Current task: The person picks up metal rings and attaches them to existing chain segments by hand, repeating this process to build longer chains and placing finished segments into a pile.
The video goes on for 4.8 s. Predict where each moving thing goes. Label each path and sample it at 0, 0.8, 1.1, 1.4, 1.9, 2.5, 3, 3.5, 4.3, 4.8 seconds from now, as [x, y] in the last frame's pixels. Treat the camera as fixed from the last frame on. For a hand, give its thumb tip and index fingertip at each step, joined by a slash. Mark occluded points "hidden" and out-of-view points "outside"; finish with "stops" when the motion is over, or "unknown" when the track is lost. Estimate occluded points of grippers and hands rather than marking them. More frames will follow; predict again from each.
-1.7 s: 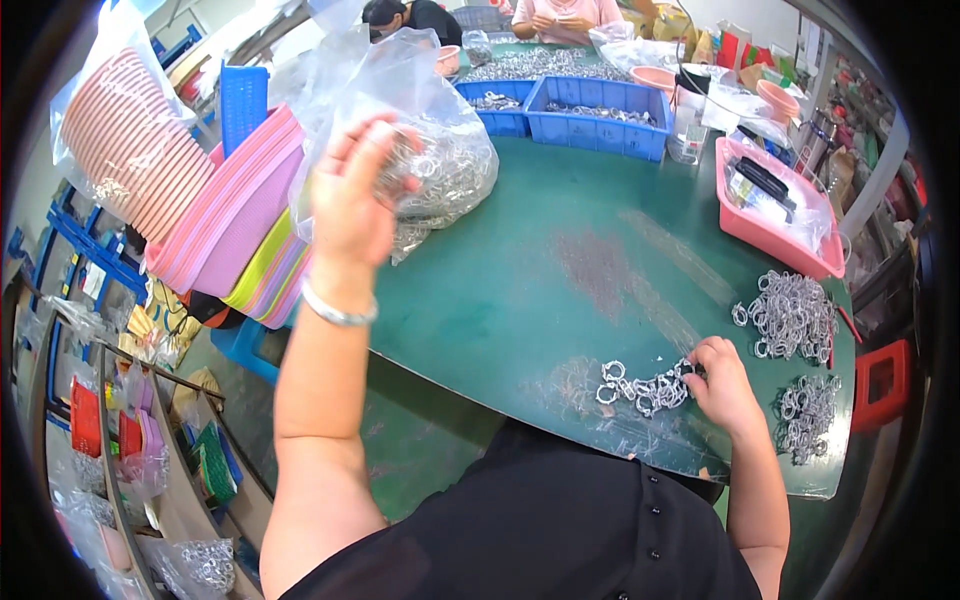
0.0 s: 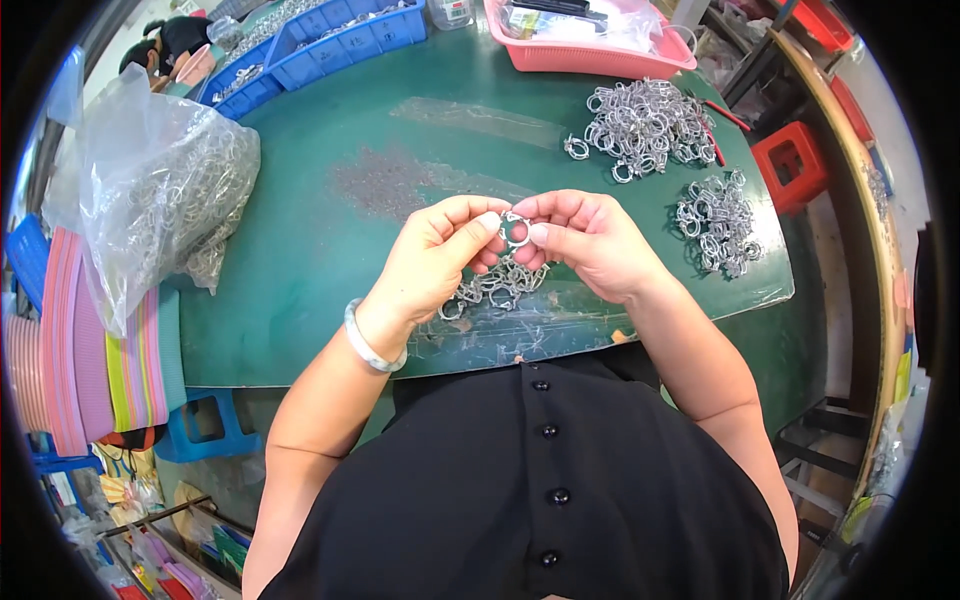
silver metal ring: [514, 229] [509, 233] [510, 233] [509, 236] [480, 224] [464, 277] stops
silver metal ring: hidden hidden hidden [557, 245] [557, 245] [540, 238] [515, 231] [510, 233] [511, 237] [491, 233]
left hand: [492, 220]/[507, 210] [494, 238]/[499, 204] [494, 251]/[490, 185] [493, 254]/[486, 188] [461, 227]/[487, 203] [483, 215]/[497, 227] [489, 219]/[512, 237] [480, 217]/[511, 236] [498, 253]/[509, 214] [475, 245]/[494, 206]
right hand: [531, 230]/[517, 217] [523, 247]/[513, 222] [529, 249]/[521, 195] [528, 248]/[522, 195] [563, 219]/[546, 196] [550, 261]/[545, 221] [533, 247]/[522, 211] [530, 239]/[517, 215] [532, 241]/[519, 216] [534, 241]/[521, 203]

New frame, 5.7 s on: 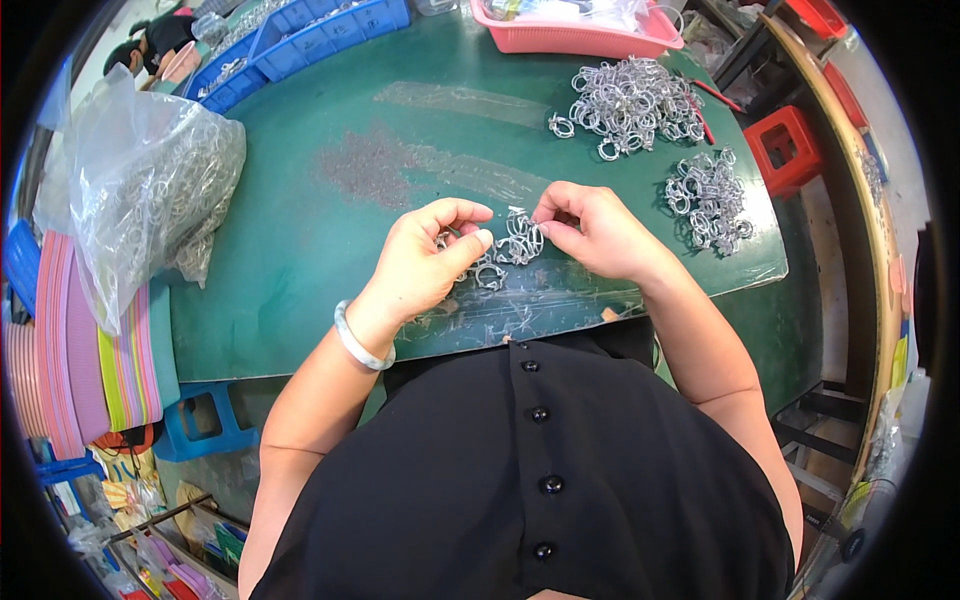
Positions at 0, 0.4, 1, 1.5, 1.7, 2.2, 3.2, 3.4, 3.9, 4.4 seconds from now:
silver metal ring: [526, 231] [532, 215] [508, 191] [503, 205] [503, 210] [500, 211] [453, 217] [452, 231] hidden hidden
silver metal ring: hidden hidden hidden hidden hidden hidden [519, 244] [519, 238] [521, 216] [531, 202]
left hand: [485, 237]/[490, 215] [506, 235]/[504, 208] [496, 202]/[498, 206] [480, 185]/[493, 213] [479, 188]/[492, 216] [492, 219]/[502, 188] [419, 201]/[455, 179] [445, 205]/[462, 192] [517, 262]/[511, 226] [513, 256]/[504, 218]
right hand: [549, 232]/[547, 225] [553, 216]/[535, 186] [531, 204]/[518, 188] [525, 211]/[510, 198] [526, 212]/[507, 202] [523, 223]/[518, 202] [536, 252]/[534, 225] [530, 241]/[531, 228] [531, 214]/[523, 213] [542, 200]/[533, 204]

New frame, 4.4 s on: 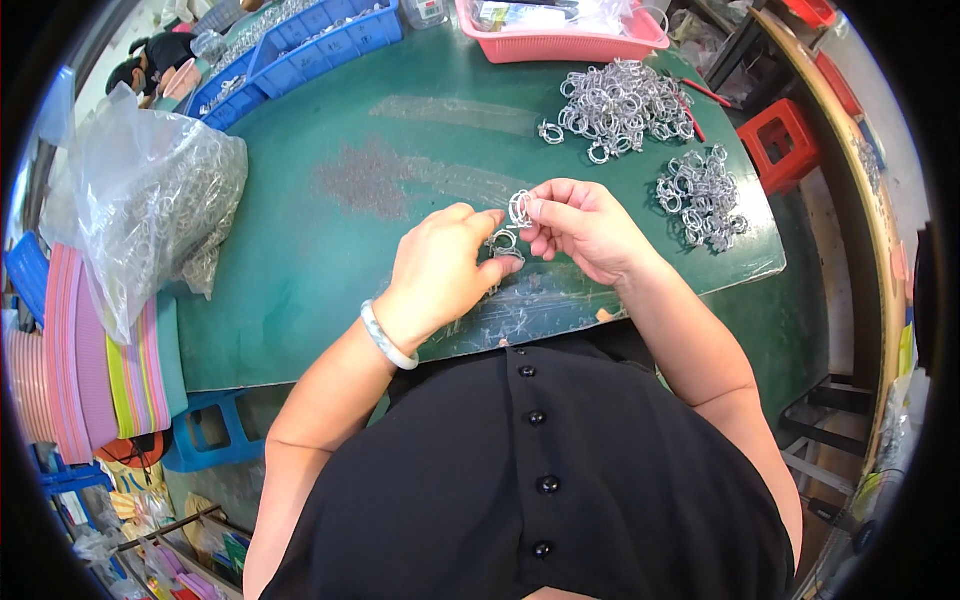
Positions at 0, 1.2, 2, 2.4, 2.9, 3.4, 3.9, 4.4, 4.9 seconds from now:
silver metal ring: hidden hidden hidden hidden hidden hidden [440, 265] [426, 259] [460, 269]
silver metal ring: [504, 240] [504, 240] [497, 214] [493, 209] [484, 213] [484, 209] [469, 204] [438, 230] hidden
silver metal ring: hidden [499, 263] [499, 263] [499, 263] [499, 263] [499, 263] [499, 263] [504, 268] [505, 209]
left hand: [506, 262]/[496, 225] [432, 225]/[440, 212] [474, 217]/[484, 222] [472, 210]/[482, 216] [481, 228]/[485, 190] [472, 224]/[477, 187] [444, 203]/[476, 202] [404, 202]/[441, 194] [477, 224]/[489, 222]
right hand: [531, 205]/[523, 210] [538, 209]/[522, 182] [505, 234]/[505, 206] [514, 218]/[500, 189] [504, 228]/[502, 207] [503, 228]/[505, 176] [508, 220]/[498, 183] [523, 283]/[505, 256] [510, 227]/[507, 195]

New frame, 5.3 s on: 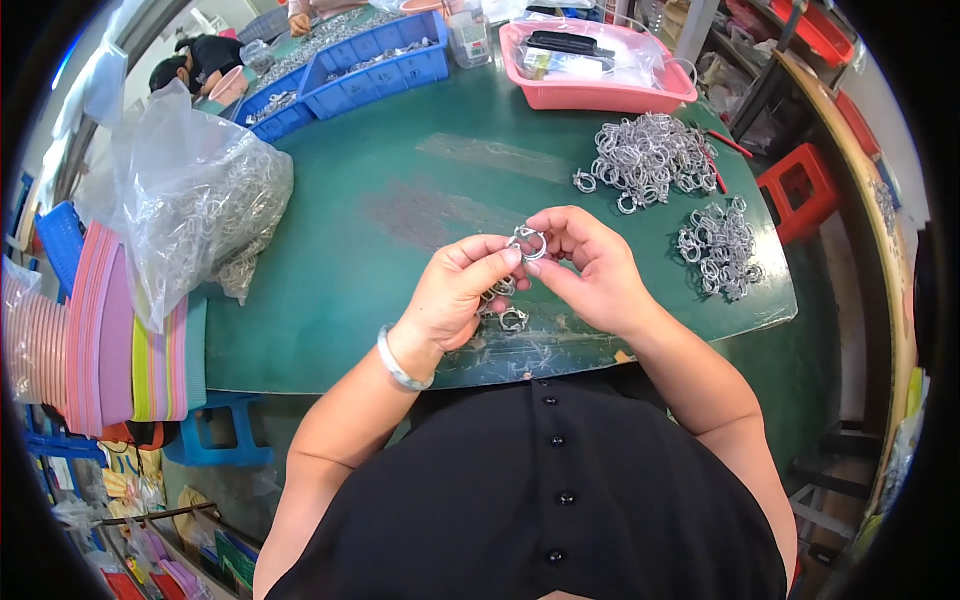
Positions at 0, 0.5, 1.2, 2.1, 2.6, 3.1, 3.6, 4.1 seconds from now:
silver metal ring: [497, 288] [493, 290] [484, 290] [484, 288] [459, 286] [469, 300] [477, 281] [481, 300]
silver metal ring: [528, 243] [527, 245] [528, 244] [506, 245] [445, 258] hidden hidden hidden
silver metal ring: [513, 319] [513, 319] [513, 319] [513, 319] [513, 319] [527, 281] [522, 257] [528, 266]
left hand: [512, 253]/[526, 247] [507, 252]/[523, 253] [481, 228]/[515, 255] [479, 239]/[511, 245] [424, 235]/[472, 222] [480, 255]/[492, 257] [517, 266]/[528, 262] [490, 248]/[520, 264]
right hand: [535, 263]/[532, 229] [542, 261]/[531, 230] [543, 262]/[534, 226] [538, 271]/[530, 214] [531, 315]/[522, 280] [539, 299]/[532, 270] [541, 280]/[546, 251] [540, 279]/[533, 249]

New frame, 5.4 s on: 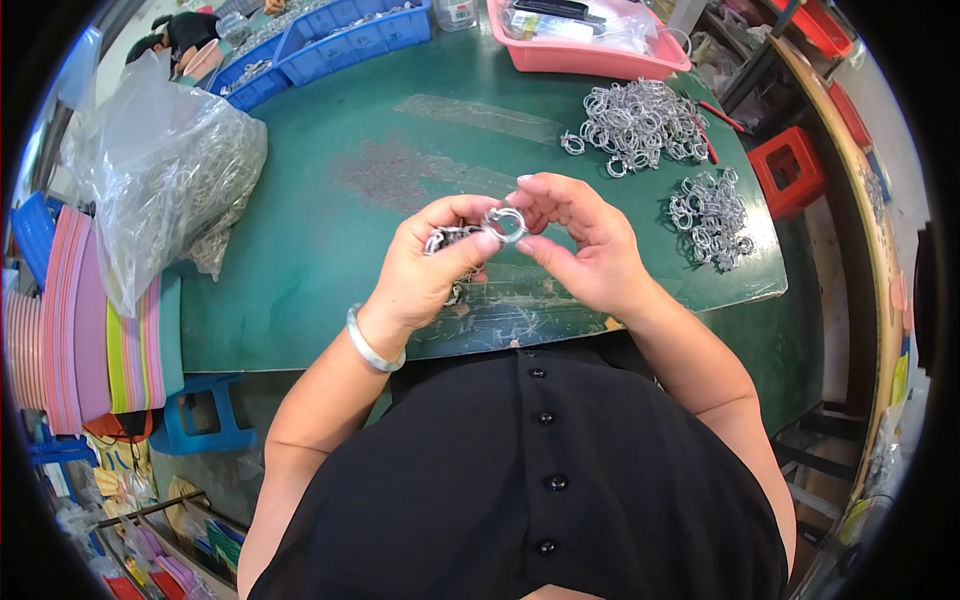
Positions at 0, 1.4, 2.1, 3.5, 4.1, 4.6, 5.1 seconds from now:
silver metal ring: [504, 225] [487, 217] [504, 218] [503, 231] [494, 233] [394, 247] hidden
silver metal ring: hidden [465, 271] [465, 271] hidden hidden [463, 268] [481, 233]
left hand: [488, 236]/[494, 202] [126, 152]/[128, 137] [389, 221]/[400, 202] [482, 229]/[493, 230] [472, 224]/[492, 221] [378, 214]/[404, 213] [466, 245]/[474, 243]
right hand: [523, 244]/[522, 185] [506, 209]/[484, 214] [526, 208]/[497, 221] [513, 250]/[500, 212] [506, 252]/[498, 216] [479, 273]/[472, 255] [495, 230]/[488, 229]

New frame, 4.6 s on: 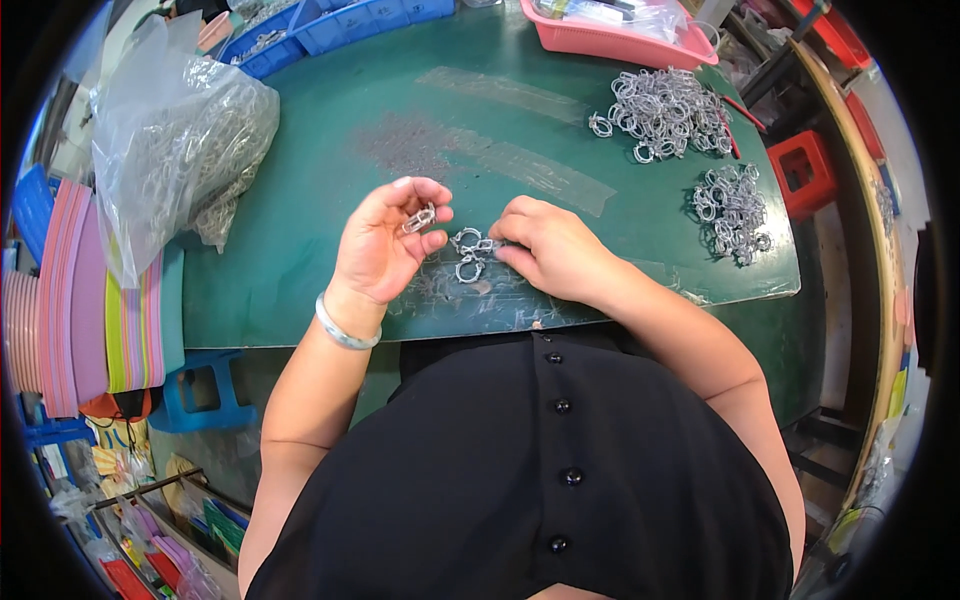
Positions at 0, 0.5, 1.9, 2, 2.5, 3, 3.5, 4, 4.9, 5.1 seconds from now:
silver metal ring: [418, 219] hidden hidden hidden [423, 241] [409, 266] [461, 273] [474, 269] stops
silver metal ring: [487, 246] [512, 210] [520, 219] [516, 216] [426, 196] [411, 255] hidden hidden hidden hidden
silver metal ring: [468, 270] [468, 270] [468, 270] [468, 270] [468, 270] [475, 267] [499, 231] [512, 221] stops
left hand: [403, 184]/[430, 185] [495, 221]/[501, 220] [505, 236]/[506, 200] [502, 229]/[505, 202] [399, 210]/[435, 174] [423, 215]/[437, 214] [482, 221]/[496, 236] [492, 218]/[508, 226] [476, 205]/[503, 219] [488, 214]/[506, 210]
right hand: [504, 252]/[496, 233] [527, 207]/[517, 207] [540, 233]/[529, 191] [540, 231]/[527, 191] [515, 241]/[504, 207] [481, 286]/[494, 251] [516, 256]/[515, 222] [530, 220]/[516, 209] [533, 221]/[520, 208] [536, 224]/[527, 209]

